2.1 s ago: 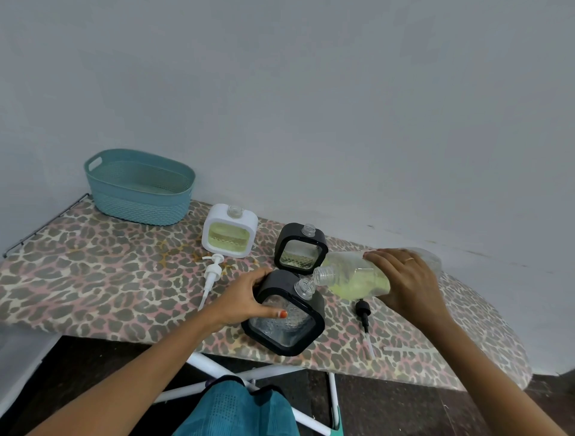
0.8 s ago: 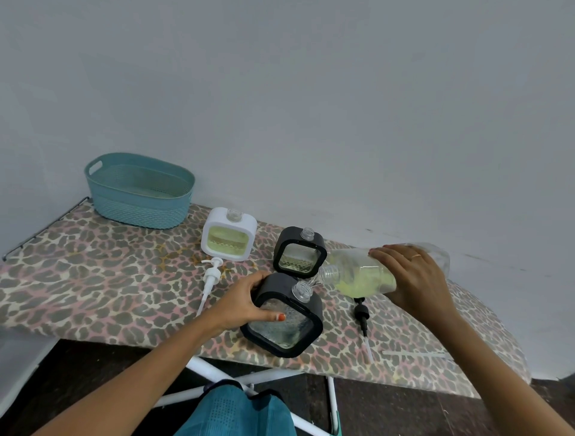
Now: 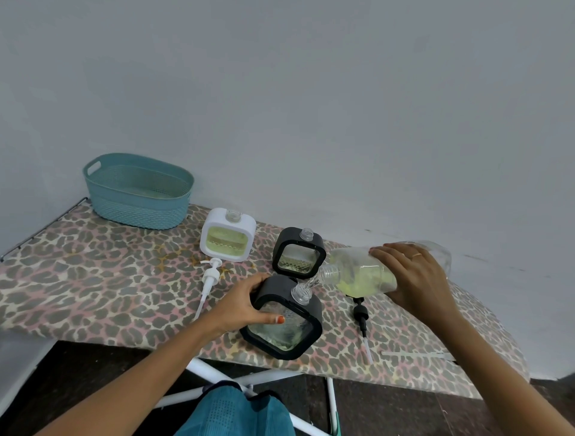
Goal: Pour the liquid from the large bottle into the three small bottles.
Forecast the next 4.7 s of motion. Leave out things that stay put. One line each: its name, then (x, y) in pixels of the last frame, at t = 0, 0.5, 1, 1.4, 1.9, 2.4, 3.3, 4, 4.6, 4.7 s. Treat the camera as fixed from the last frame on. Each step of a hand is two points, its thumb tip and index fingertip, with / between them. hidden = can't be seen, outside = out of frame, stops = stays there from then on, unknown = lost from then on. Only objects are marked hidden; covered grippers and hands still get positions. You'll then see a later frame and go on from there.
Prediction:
large clear plastic bottle: (385, 268) (387, 267) (388, 265) (389, 265) (390, 264) (390, 263) (393, 260) stops
right hand: (381, 279)/(375, 253) (381, 280)/(376, 252) (384, 278)/(378, 250) (386, 279)/(379, 250) (386, 276)/(378, 250) (385, 275)/(379, 249) (385, 271)/(381, 247) (379, 267)/(378, 247) (378, 263)/(376, 244) (379, 262)/(375, 244)

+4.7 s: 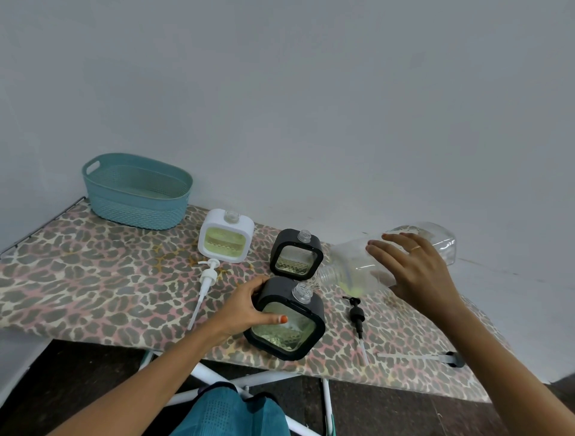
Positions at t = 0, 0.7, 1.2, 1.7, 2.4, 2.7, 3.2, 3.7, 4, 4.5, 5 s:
large clear plastic bottle: (386, 260) (385, 257) (384, 257) (384, 253) (387, 246) (382, 259) (376, 283) (437, 289) (444, 292) (416, 278) (417, 279)
black square dispenser bottle: (285, 319) (286, 319) (287, 320) (287, 319) (289, 319) (291, 319) (313, 310) (368, 275) (369, 264) (358, 271) (359, 272)
left hand: (290, 321)/(284, 285) (284, 320)/(284, 286) (293, 320)/(286, 285) (287, 320)/(285, 286) (295, 320)/(288, 284) (296, 322)/(288, 285) (321, 313)/(308, 278) (365, 279)/(357, 251) (371, 269)/(360, 247) (357, 275)/(347, 249) (359, 274)/(342, 249)
right hand: (375, 264)/(372, 246) (377, 263)/(370, 248) (382, 256)/(367, 248) (386, 250)/(366, 244) (389, 241)/(369, 237) (380, 255)/(367, 248) (367, 304)/(387, 268) (420, 285)/(450, 279) (434, 287)/(461, 282) (415, 279)/(425, 266) (416, 287)/(428, 270)

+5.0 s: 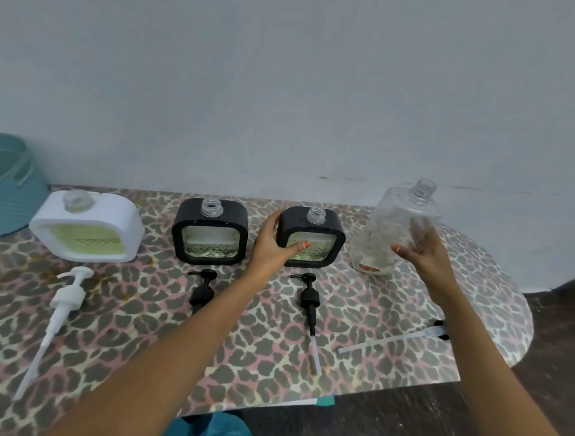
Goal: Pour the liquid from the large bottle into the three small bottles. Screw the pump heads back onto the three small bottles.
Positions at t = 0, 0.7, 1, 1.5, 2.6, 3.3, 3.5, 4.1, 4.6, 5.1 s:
white pump head: (67, 299) (67, 299) (67, 299) (67, 299) (26, 86) (58, 184) (67, 192) stops
left hand: (308, 241)/(285, 209) (234, 259)/(226, 221) (114, 250)/(101, 214) (39, 211)/(17, 178) (67, 214)/(70, 185) (65, 214)/(59, 181) (65, 214)/(52, 179) stops
right hand: (390, 245)/(407, 216) (331, 255)/(351, 225) (193, 252)/(218, 214) (51, 280)/(91, 269) (0, 73)/(51, 68) (45, 190)/(73, 169) (54, 200)/(80, 179) (72, 206)/(74, 178) (54, 203)/(78, 174) (51, 201)/(79, 179)

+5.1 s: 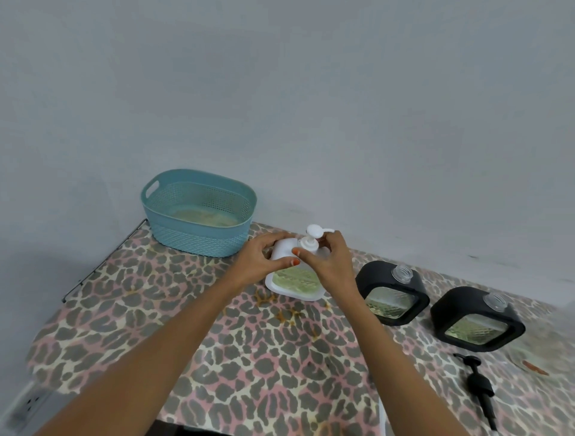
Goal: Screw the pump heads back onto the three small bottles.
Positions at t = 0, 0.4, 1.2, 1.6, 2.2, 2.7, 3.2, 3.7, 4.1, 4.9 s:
black pump head: (377, 353) (377, 353) (377, 353) (377, 353) (377, 353) (377, 353) (377, 353) (377, 353) (379, 357) (489, 229)
left hand: (297, 259)/(296, 232) (297, 259)/(294, 232) (302, 261)/(293, 234) (296, 259)/(293, 233) (296, 258)/(292, 234) (296, 254)/(291, 231) (334, 272)/(331, 245) (390, 285)/(377, 248) (392, 284)/(383, 256) (393, 288)/(384, 258)
right hand: (294, 247)/(312, 233) (301, 251)/(309, 236) (295, 249)/(311, 234) (302, 251)/(309, 236) (299, 246)/(310, 233) (309, 246)/(320, 230) (384, 276)/(387, 267) (389, 324)/(396, 319) (368, 338)/(382, 355) (481, 225)/(486, 217)

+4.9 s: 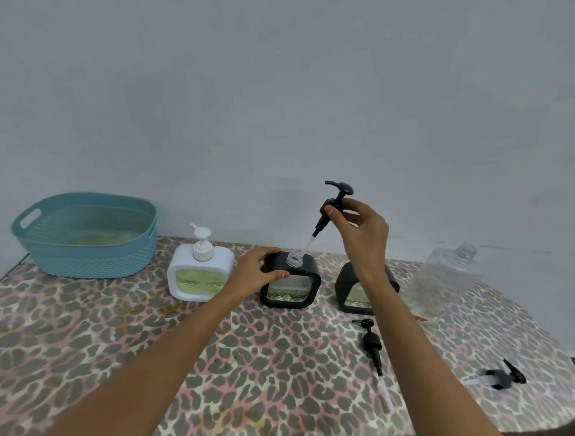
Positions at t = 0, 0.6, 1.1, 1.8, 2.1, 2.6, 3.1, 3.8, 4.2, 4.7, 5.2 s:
black pump head: (332, 207) (300, 244) (296, 254) stops
right hand: (329, 204)/(336, 198) (296, 244)/(303, 234) (290, 256)/(299, 245) (283, 256)/(300, 247) (294, 261)/(295, 244) (292, 261)/(292, 245) (292, 261)/(288, 245) (287, 257)/(294, 245) (292, 263)/(290, 245) (289, 258)/(290, 240) (285, 251)/(299, 246)

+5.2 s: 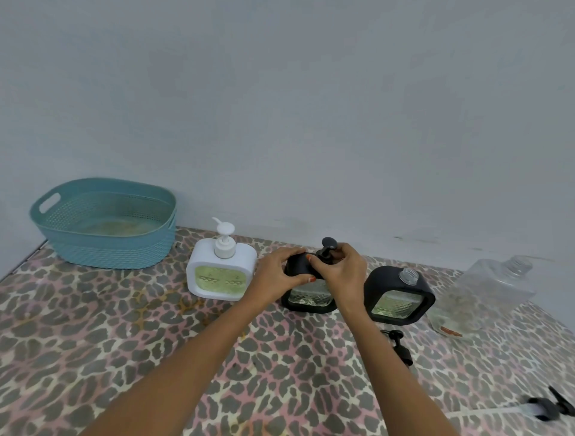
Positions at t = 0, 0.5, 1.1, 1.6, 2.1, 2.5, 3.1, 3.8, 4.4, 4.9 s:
black pump head: (402, 353) (402, 353) (402, 353) (402, 353) (411, 360) (418, 357) (485, 236) (424, 270) stops
left hand: (313, 275)/(306, 246) (311, 274)/(305, 246) (307, 276)/(300, 256) (369, 295)/(358, 270) (402, 289)/(386, 258) (409, 287)/(392, 262) (407, 290)/(395, 266) (402, 289)/(389, 261) stops
right hand: (312, 252)/(326, 247) (311, 249)/(326, 251) (345, 264)/(349, 252) (425, 310)/(423, 304) (392, 348)/(403, 344) (398, 350)/(402, 346) (463, 230)/(478, 222) (409, 270)/(421, 257) (409, 276)/(407, 259) (406, 275)/(408, 256)

